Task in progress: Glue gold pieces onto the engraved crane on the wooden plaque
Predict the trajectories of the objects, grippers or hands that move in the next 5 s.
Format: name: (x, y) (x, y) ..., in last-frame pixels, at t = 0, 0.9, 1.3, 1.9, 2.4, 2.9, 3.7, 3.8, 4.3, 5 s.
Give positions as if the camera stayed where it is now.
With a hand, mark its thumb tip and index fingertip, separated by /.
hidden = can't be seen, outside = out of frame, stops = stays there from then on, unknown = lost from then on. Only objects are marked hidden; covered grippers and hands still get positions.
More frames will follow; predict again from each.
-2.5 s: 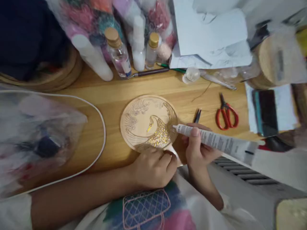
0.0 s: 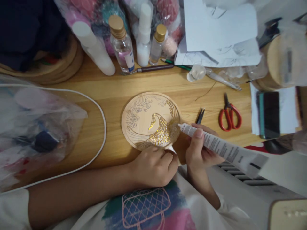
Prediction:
white glue tube: (222, 147) (218, 146) (233, 132) (227, 143) (225, 166) (217, 166) (227, 162) (218, 160) (205, 159) (145, 86)
small white glue cap: hidden hidden hidden (134, 167) (180, 202) hidden (208, 207) (192, 193) (162, 168) hidden
black tweezers: (200, 118) (200, 118) (200, 118) (200, 118) (200, 118) (200, 118) (200, 118) (200, 118) (200, 118) (197, 124)
left hand: (174, 161)/(174, 157) (174, 161)/(173, 157) (170, 164)/(171, 167) (148, 169)/(132, 148) (177, 187)/(175, 177) unknown
right hand: (196, 131)/(192, 128) (194, 130)/(191, 127) (245, 125)/(216, 123) (248, 144)/(216, 139) (279, 200)/(224, 173) (250, 199)/(210, 168) (233, 185)/(208, 159) (219, 178)/(198, 157) (181, 168)/(176, 156) (196, 123)/(195, 118)

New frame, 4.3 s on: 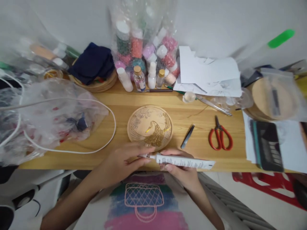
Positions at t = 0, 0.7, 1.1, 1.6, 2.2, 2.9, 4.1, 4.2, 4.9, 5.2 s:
white glue tube: (184, 162) (150, 101) (148, 99) (150, 97) (146, 98) stops
small white glue cap: (145, 156) hidden hidden hidden (121, 104) stops
black tweezers: (188, 136) (187, 137) (187, 137) (191, 139) (219, 144) (186, 121) (171, 116) (170, 117) (180, 122) (178, 124)
left hand: (151, 159)/(159, 151) (141, 107)/(142, 102) (135, 105)/(138, 100) (140, 108)/(142, 103) (180, 174)/(187, 151) (180, 165)/(186, 152) stops
right hand: (162, 165)/(160, 154) (186, 135)/(188, 132) (183, 134)/(190, 126) (191, 135)/(192, 126) (218, 147)/(214, 134) (175, 118)/(178, 114) (164, 119)/(160, 117) (163, 119)/(160, 118) (167, 122)/(166, 121) (166, 124)/(164, 123)

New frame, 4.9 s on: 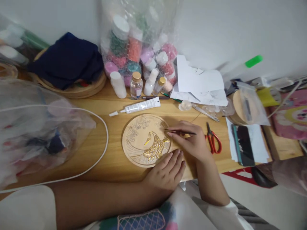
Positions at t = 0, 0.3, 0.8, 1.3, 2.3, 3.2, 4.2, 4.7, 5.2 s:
black tweezers: (180, 132) (179, 134) (178, 134) (187, 139) (187, 144) stops
right hand: (168, 133)/(166, 131) (166, 135)/(164, 133) (166, 135)/(164, 134) (172, 141)/(170, 138) (176, 144)/(171, 143) stops

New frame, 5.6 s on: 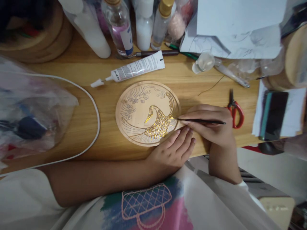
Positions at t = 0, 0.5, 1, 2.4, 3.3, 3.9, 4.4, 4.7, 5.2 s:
black tweezers: (201, 121) (208, 118) (213, 112) (203, 123) (203, 122) (204, 122) (217, 114) (214, 119) (199, 124)
left hand: (189, 152)/(193, 139) (188, 152)/(194, 139) (190, 153)/(194, 142) (167, 132)/(170, 124) (166, 132)/(171, 123) (167, 133)/(169, 121) (166, 144)/(173, 141) (163, 134)/(170, 123) (163, 134)/(169, 120)
right hand: (184, 121)/(179, 119) (189, 119)/(185, 117) (189, 114)/(190, 111) (184, 123)/(182, 119) (184, 123)/(182, 118) (184, 123)/(183, 119) (193, 112)/(195, 109) (191, 116)/(193, 111) (181, 123)/(180, 120)

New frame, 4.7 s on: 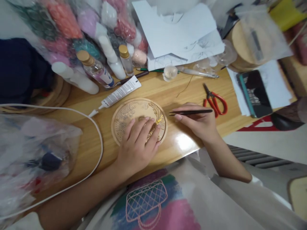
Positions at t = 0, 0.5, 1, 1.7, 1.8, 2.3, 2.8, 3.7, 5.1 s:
black tweezers: (191, 112) (183, 121) (182, 122) (183, 124) stops
right hand: (173, 116)/(173, 112) (168, 124)/(166, 122) (169, 125)/(164, 122) (169, 126)/(163, 123) stops

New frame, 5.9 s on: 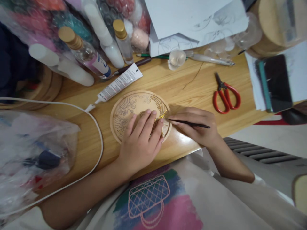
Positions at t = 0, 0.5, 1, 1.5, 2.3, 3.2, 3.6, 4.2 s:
black tweezers: (189, 123) (190, 123) (190, 122) (190, 122) (190, 122) (190, 122) (190, 122) (199, 116)
right hand: (174, 124)/(168, 120) (174, 124)/(168, 120) (175, 123)/(170, 120) (175, 123)/(169, 119) (175, 123)/(169, 119) (175, 123)/(168, 120) (175, 123)/(168, 120) (178, 117)/(175, 113)

